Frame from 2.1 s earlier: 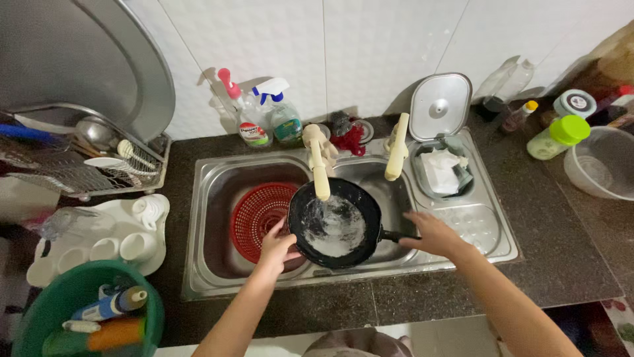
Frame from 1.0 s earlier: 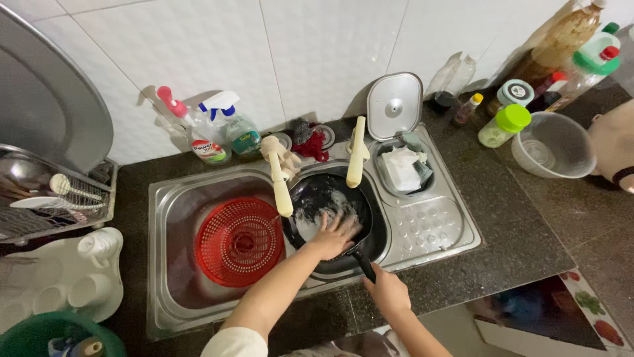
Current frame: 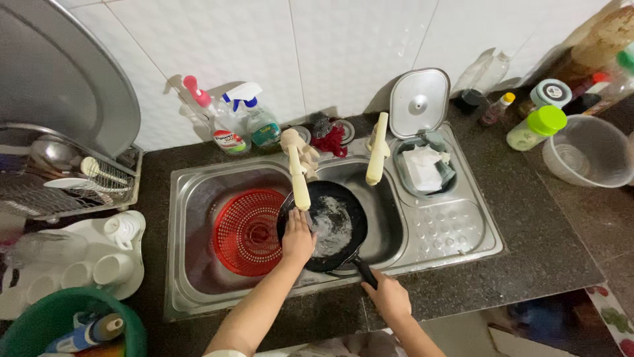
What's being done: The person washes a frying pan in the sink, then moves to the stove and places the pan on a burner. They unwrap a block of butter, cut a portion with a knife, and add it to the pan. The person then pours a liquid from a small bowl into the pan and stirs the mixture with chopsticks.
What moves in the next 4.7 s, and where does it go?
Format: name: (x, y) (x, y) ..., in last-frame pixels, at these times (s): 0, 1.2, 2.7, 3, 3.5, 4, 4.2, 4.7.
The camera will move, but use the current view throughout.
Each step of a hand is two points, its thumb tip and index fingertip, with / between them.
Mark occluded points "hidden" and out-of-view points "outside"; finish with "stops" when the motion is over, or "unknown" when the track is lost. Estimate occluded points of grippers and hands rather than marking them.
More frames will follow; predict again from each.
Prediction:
black frying pan: (323, 226) (319, 226) (322, 228) (321, 226) (323, 229) (335, 237) (336, 238) (350, 206)
left hand: (317, 232)/(299, 210) (316, 236)/(302, 211) (300, 225)/(301, 211) (298, 224)/(299, 210) (333, 222)/(317, 200) (359, 218)/(360, 223) (345, 195)/(352, 198) (303, 202)/(302, 216)
right hand: (365, 286)/(372, 273) (357, 278)/(370, 278) (357, 284)/(370, 284) (357, 283)/(371, 282) (355, 290)/(367, 285) (362, 291)/(370, 284) (357, 287)/(364, 286) (327, 218)/(328, 226)

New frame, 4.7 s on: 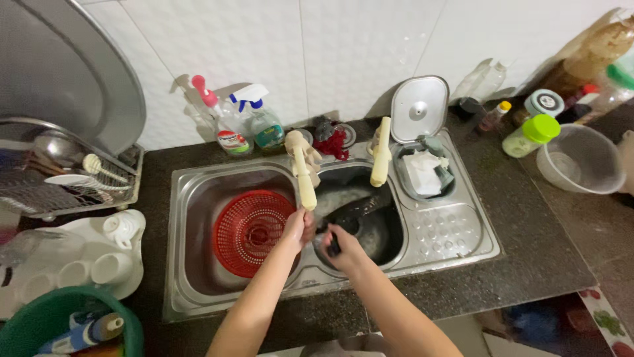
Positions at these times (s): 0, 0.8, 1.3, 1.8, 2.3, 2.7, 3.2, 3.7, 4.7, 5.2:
black frying pan: (354, 211) (350, 216) (360, 223) (356, 221) (358, 227) (364, 226) (391, 232) (410, 232) (461, 226) outside
left hand: (306, 207)/(306, 220) (287, 180)/(290, 182) (305, 172)/(290, 171) (286, 197)/(290, 211) (274, 218)/(291, 231) (297, 233)/(304, 235) (349, 256)/(340, 242) (363, 246)/(365, 235) (362, 244)/(366, 240) (531, 257)/(540, 266)
right hand: (330, 224)/(331, 231) (358, 242)/(359, 251) (392, 279)/(390, 283) (388, 286)/(385, 292) (374, 299)/(382, 308) (407, 317)/(414, 294) (441, 331)/(450, 310) (442, 339)/(441, 338) (473, 331)/(465, 347) outside

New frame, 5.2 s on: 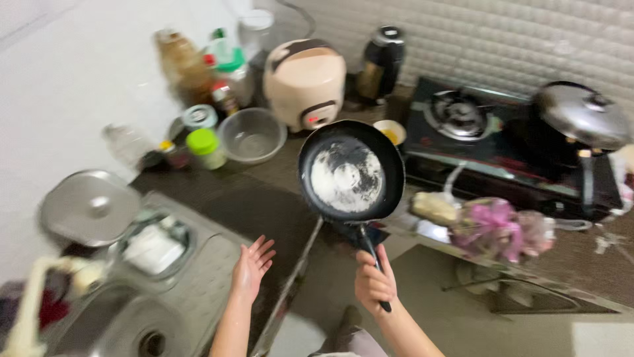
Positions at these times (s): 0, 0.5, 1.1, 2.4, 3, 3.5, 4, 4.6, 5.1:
black frying pan: (351, 173) (464, 99) (464, 90) stops
small plastic bag of pale butter: (436, 207) (436, 207) (436, 207) (420, 201) (358, 158) stops
left hand: (242, 243)/(264, 236) (313, 197)/(321, 198) (335, 155)/(341, 158) (413, 188)/(413, 184) (357, 149)/(353, 148) (355, 147)/(351, 148) (360, 115)/(360, 115) (356, 127)/(357, 130) (290, 147)/(295, 164)
right hand: (381, 244)/(377, 265) (478, 138)/(474, 149) (479, 123)/(472, 128) (434, 195)/(426, 195) (427, 189)/(423, 187) (432, 188)/(425, 195) (437, 196)/(434, 200) (436, 207)/(431, 211) (392, 192)/(386, 198)

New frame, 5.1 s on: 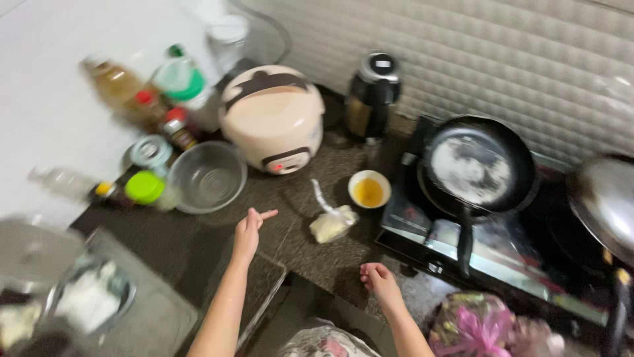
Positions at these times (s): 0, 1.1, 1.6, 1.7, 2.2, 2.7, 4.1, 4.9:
left hand: (251, 206)/(256, 225) outside outside outside outside outside outside outside
right hand: (369, 264)/(362, 268) outside outside outside outside outside outside outside

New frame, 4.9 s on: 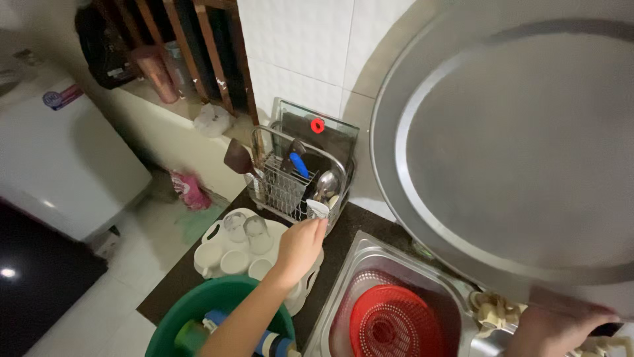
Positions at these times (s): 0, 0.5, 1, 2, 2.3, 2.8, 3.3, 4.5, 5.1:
large round metal tray: (535, 154) (536, 158) (465, 133) (362, 96) (331, 95) (335, 114) stops
glass cutting board with red ring: (311, 145) (311, 145) (300, 147) (307, 157) (312, 154) (312, 152) (313, 156) outside outside
left hand: (325, 223)/(319, 230) (353, 163)/(355, 152) (341, 140)/(341, 139) (355, 179)/(360, 165) (346, 230)/(348, 217) (323, 232)/(324, 220) (286, 256)/(288, 243) outside outside

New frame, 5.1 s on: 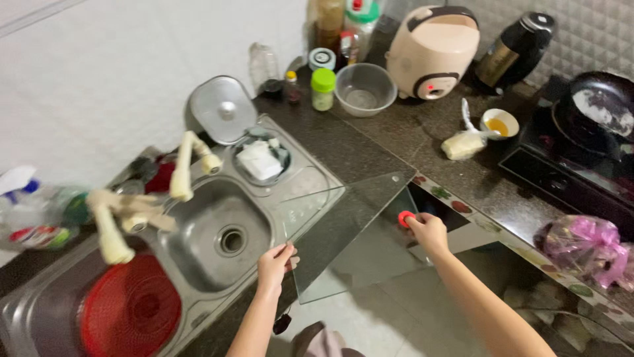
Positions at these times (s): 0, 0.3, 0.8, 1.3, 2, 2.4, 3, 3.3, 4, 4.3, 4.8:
glass cutting board with red ring: (352, 236) (359, 199) (364, 170) (356, 168) (317, 155) stops
left hand: (290, 245)/(291, 245) (306, 203)/(307, 206) (316, 185)/(314, 188) (299, 183)/(295, 185) (127, 218)/(113, 219) (135, 231)/(144, 233) (152, 240)/(161, 236) (169, 221)/(176, 219) (151, 232)/(158, 224) (140, 235)/(152, 230) (123, 214)/(125, 216)
right hand: (409, 219)/(411, 225) (407, 183)/(417, 188) (401, 161)/(415, 165) (391, 151)/(404, 150) (253, 224)/(260, 232) (222, 245)/(230, 252) (99, 248)/(110, 233) (129, 233)/(131, 221) (148, 229)/(156, 225) (204, 225)/(203, 232) (232, 233)/(231, 239)

